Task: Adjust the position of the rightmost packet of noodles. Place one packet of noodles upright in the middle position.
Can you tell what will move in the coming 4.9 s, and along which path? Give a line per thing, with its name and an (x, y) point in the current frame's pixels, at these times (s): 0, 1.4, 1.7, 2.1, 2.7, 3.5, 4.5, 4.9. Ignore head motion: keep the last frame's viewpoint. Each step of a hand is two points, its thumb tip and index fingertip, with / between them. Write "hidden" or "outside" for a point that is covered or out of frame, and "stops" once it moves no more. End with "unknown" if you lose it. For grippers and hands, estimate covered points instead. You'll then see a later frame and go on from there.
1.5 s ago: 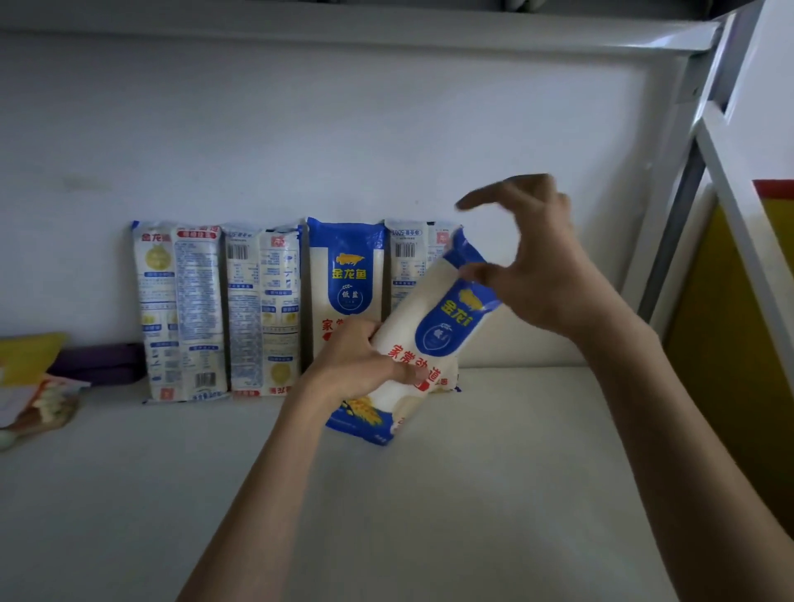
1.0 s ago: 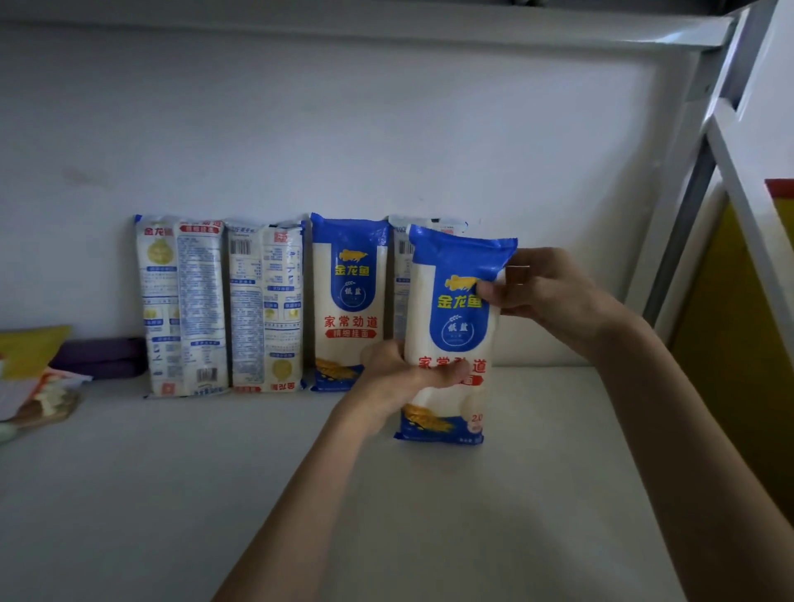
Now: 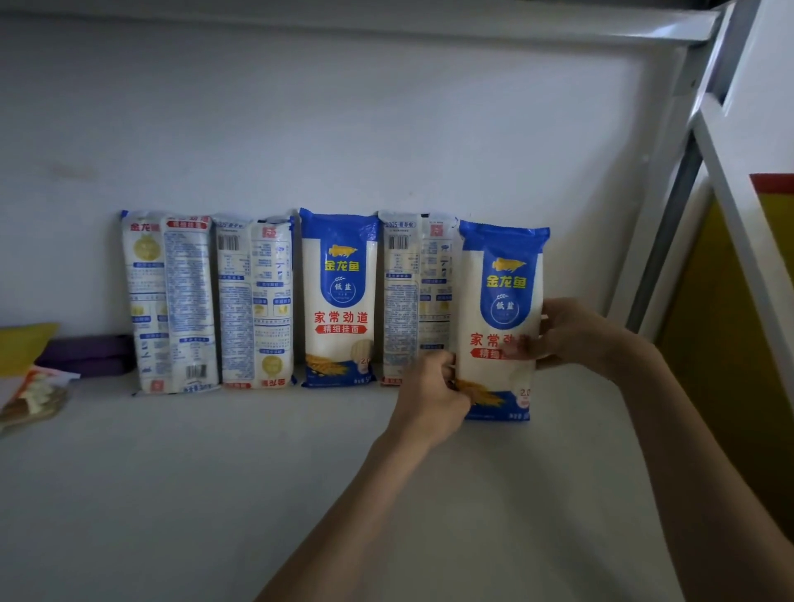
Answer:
blue and white noodle packet: (499, 321) (501, 297) stops
blue and white noodle packet: (417, 298) (417, 298) (418, 299) (424, 305) (452, 321) (421, 366) (431, 318) (422, 307)
left hand: (478, 391)/(476, 365) (403, 353)/(394, 327) (393, 351)/(397, 330) (375, 352)/(385, 354) (419, 358)/(415, 363) (404, 298)/(381, 271) (412, 366)/(404, 350) (403, 352)/(387, 355)
right hand: (504, 348)/(503, 325) (504, 343)/(550, 288) (441, 325)/(444, 298) (435, 312)/(433, 299) (465, 350)/(456, 323) (447, 386)/(430, 373) (442, 356)/(439, 328) (433, 337)/(442, 321)

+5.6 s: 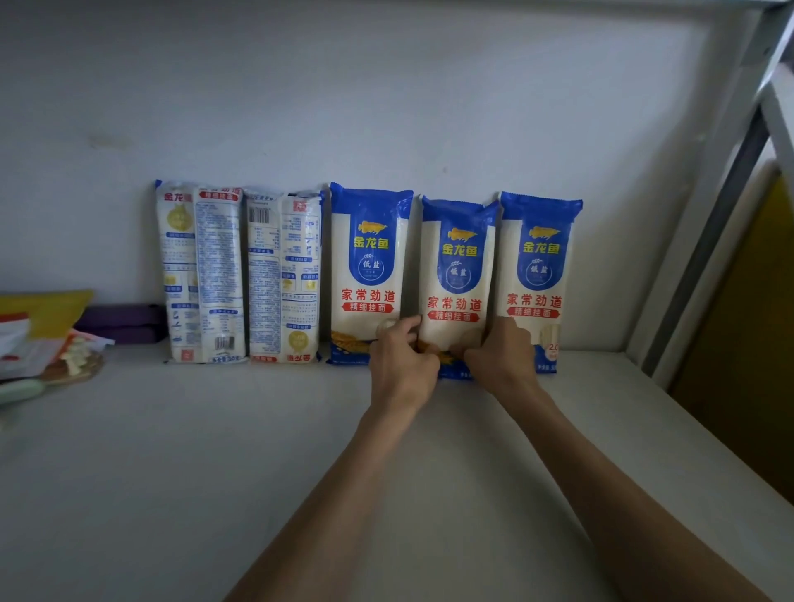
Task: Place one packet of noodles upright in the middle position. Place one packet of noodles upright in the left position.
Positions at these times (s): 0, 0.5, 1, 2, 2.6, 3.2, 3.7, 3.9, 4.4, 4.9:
blue and white noodle packet: (284, 277) (284, 277) (284, 277) (284, 277) (280, 279) (248, 313) (256, 360) (258, 317) (270, 296) (276, 290)
left hand: (436, 349)/(424, 314) (438, 361)/(426, 310) (377, 334)/(326, 291) (285, 299)/(265, 277) (246, 297)/(241, 286) (233, 305)/(246, 322) (247, 281)/(247, 287) (236, 242)/(233, 241) (263, 293)/(258, 273) (271, 338)/(259, 294)
right hand: (454, 348)/(475, 332) (466, 349)/(466, 334) (495, 327)/(551, 305) (366, 342)/(370, 317) (289, 335)/(305, 294) (287, 350)/(290, 331) (298, 331)/(307, 325) (257, 358)/(272, 349) (271, 358)/(302, 339) (285, 344)/(311, 333)

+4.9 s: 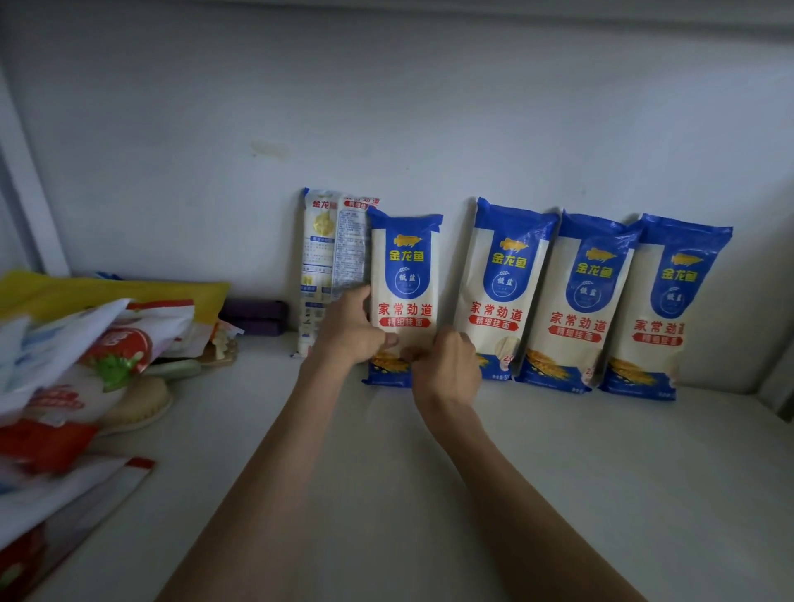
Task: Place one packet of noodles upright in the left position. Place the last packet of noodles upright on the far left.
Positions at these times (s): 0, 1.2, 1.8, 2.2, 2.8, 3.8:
blue and white noodle packet: (403, 298) (420, 283) stops
blue and white noodle packet: (334, 273) (334, 273) (338, 277) (330, 294) (415, 287) (403, 319)
left hand: (399, 345)/(386, 300) (391, 330)/(390, 322) (315, 294)/(313, 292) (312, 311)/(312, 304) (374, 260)/(384, 262) (401, 249)/(380, 238)
right hand: (412, 351)/(434, 343) (422, 370)/(432, 345) (347, 337)/(347, 310) (344, 340)/(353, 323) (436, 309)/(436, 313) (386, 339)/(372, 332)

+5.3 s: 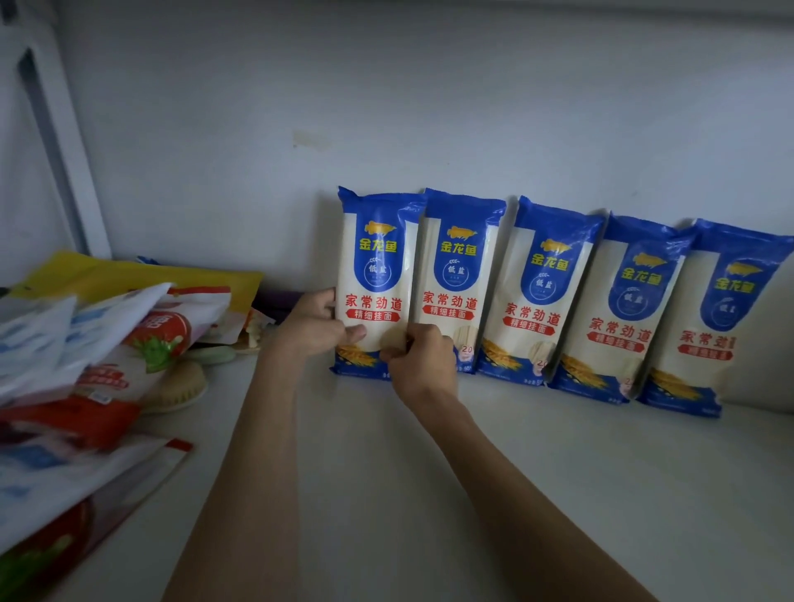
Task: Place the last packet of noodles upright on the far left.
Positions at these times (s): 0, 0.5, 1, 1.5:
left hand: (367, 334)/(363, 305) (372, 357)/(354, 316) (371, 331)/(354, 298) (395, 330)/(360, 300)
right hand: (392, 352)/(395, 337) (439, 348)/(452, 336) (427, 347)/(445, 332) (496, 333)/(564, 325)

